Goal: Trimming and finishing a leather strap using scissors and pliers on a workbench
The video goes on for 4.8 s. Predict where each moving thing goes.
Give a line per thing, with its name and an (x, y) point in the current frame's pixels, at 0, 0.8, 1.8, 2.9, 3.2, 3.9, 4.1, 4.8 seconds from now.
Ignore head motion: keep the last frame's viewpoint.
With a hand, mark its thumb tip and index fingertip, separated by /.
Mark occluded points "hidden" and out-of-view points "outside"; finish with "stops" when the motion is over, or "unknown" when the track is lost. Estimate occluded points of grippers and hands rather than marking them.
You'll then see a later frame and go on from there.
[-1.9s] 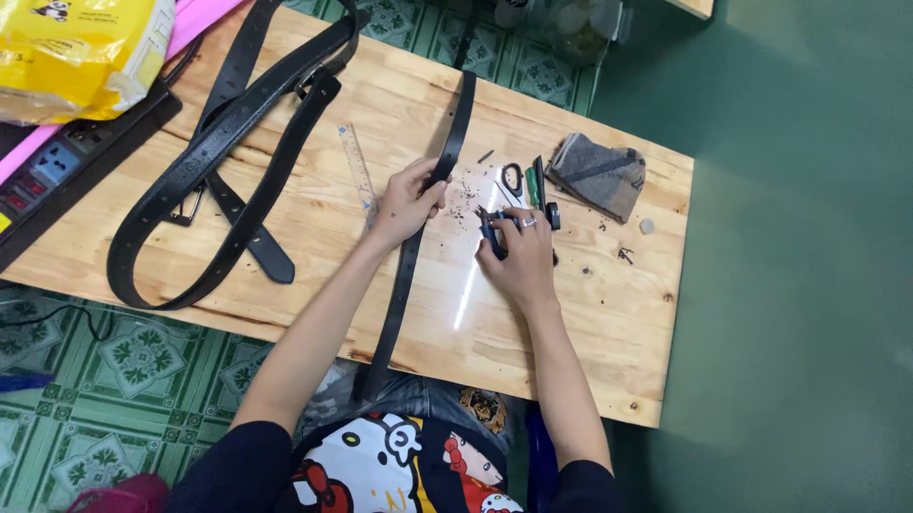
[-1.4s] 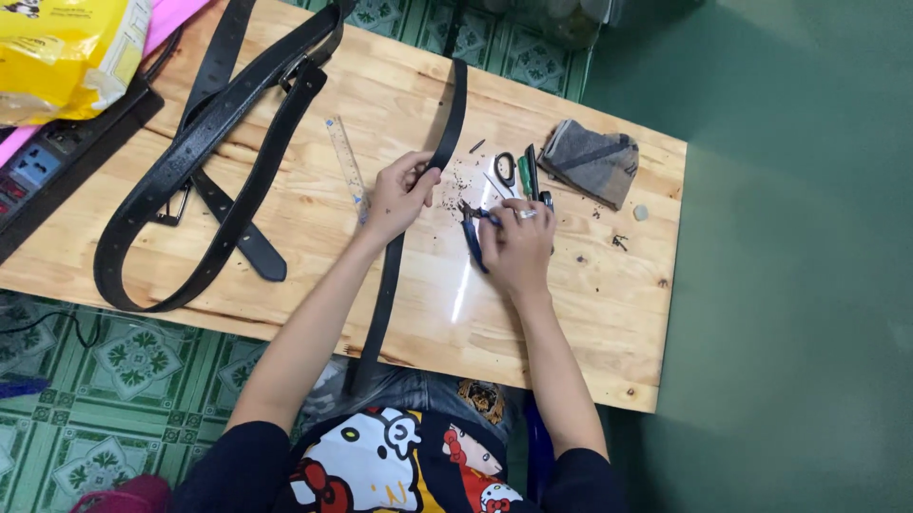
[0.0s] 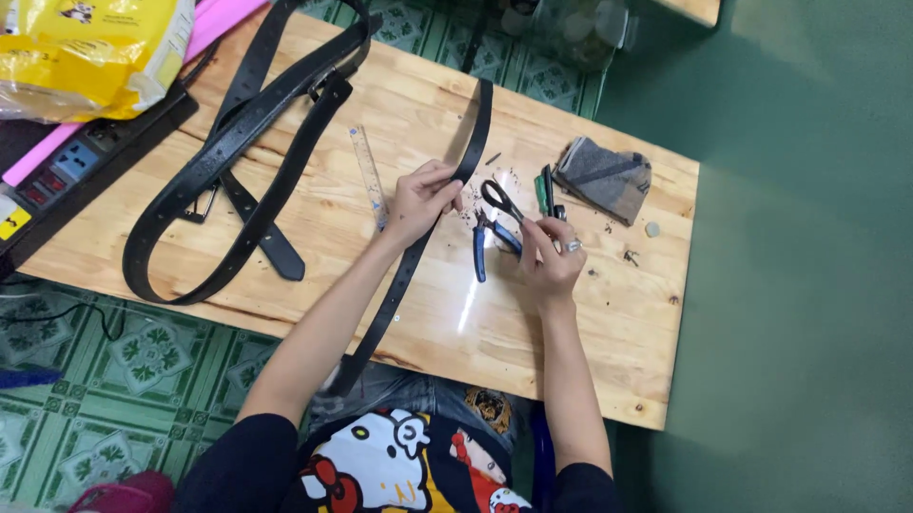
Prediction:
black-handled scissors: (521, 219) (503, 221) (515, 228) (495, 223) (493, 228) (507, 220) (507, 219) (501, 223)
left hand: (461, 183)/(465, 163) (463, 187)/(467, 175) (448, 168)/(455, 158) (466, 183)/(463, 161) (472, 194)/(463, 161) (468, 197)/(460, 164) (470, 202)/(464, 168) (467, 194)/(465, 187)
right hand: (528, 224)/(525, 221) (507, 230)/(506, 226) (516, 234)/(524, 215) (493, 244)/(504, 212) (492, 244)/(501, 213) (506, 239)/(515, 210) stops

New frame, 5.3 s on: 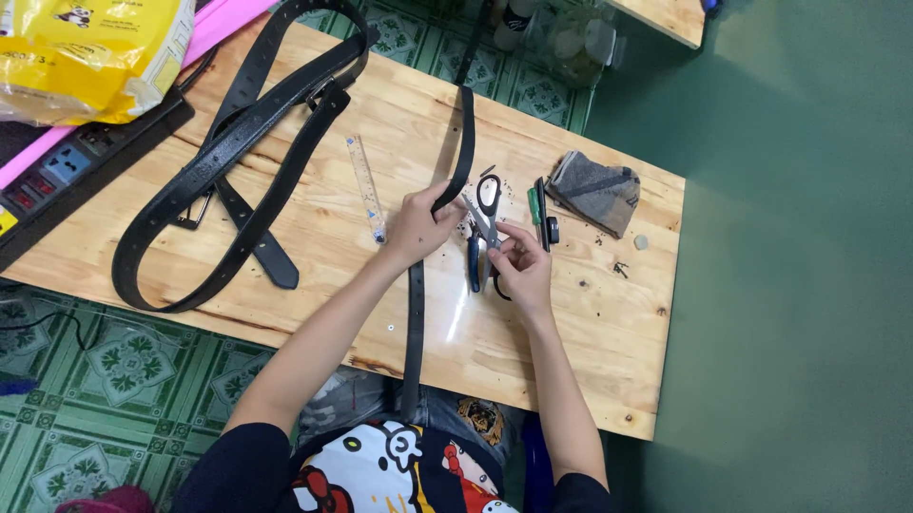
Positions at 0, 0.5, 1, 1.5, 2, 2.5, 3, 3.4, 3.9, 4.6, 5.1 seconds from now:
black-handled scissors: (491, 235) (491, 234) (497, 227) (482, 237) (485, 244) (488, 243) (488, 244) (486, 243) (487, 244) (496, 233) (518, 220)
left hand: (463, 212)/(462, 206) (458, 211)/(458, 205) (455, 203)/(455, 201) (452, 189)/(454, 175) (452, 189)/(448, 170) (456, 198)/(452, 172) (454, 201)/(457, 174) (454, 195)/(458, 173) (456, 202)/(449, 169) (451, 199)/(446, 169) (456, 213)/(458, 173)
right hand: (493, 250)/(502, 224) (492, 252)/(499, 224) (495, 248)/(507, 216) (483, 262)/(488, 230) (489, 266)/(490, 234) (492, 264)/(493, 231) (491, 269)/(492, 236) (490, 267)/(491, 235) (490, 269)/(491, 237) (504, 255)/(506, 226) (514, 243)/(524, 221)

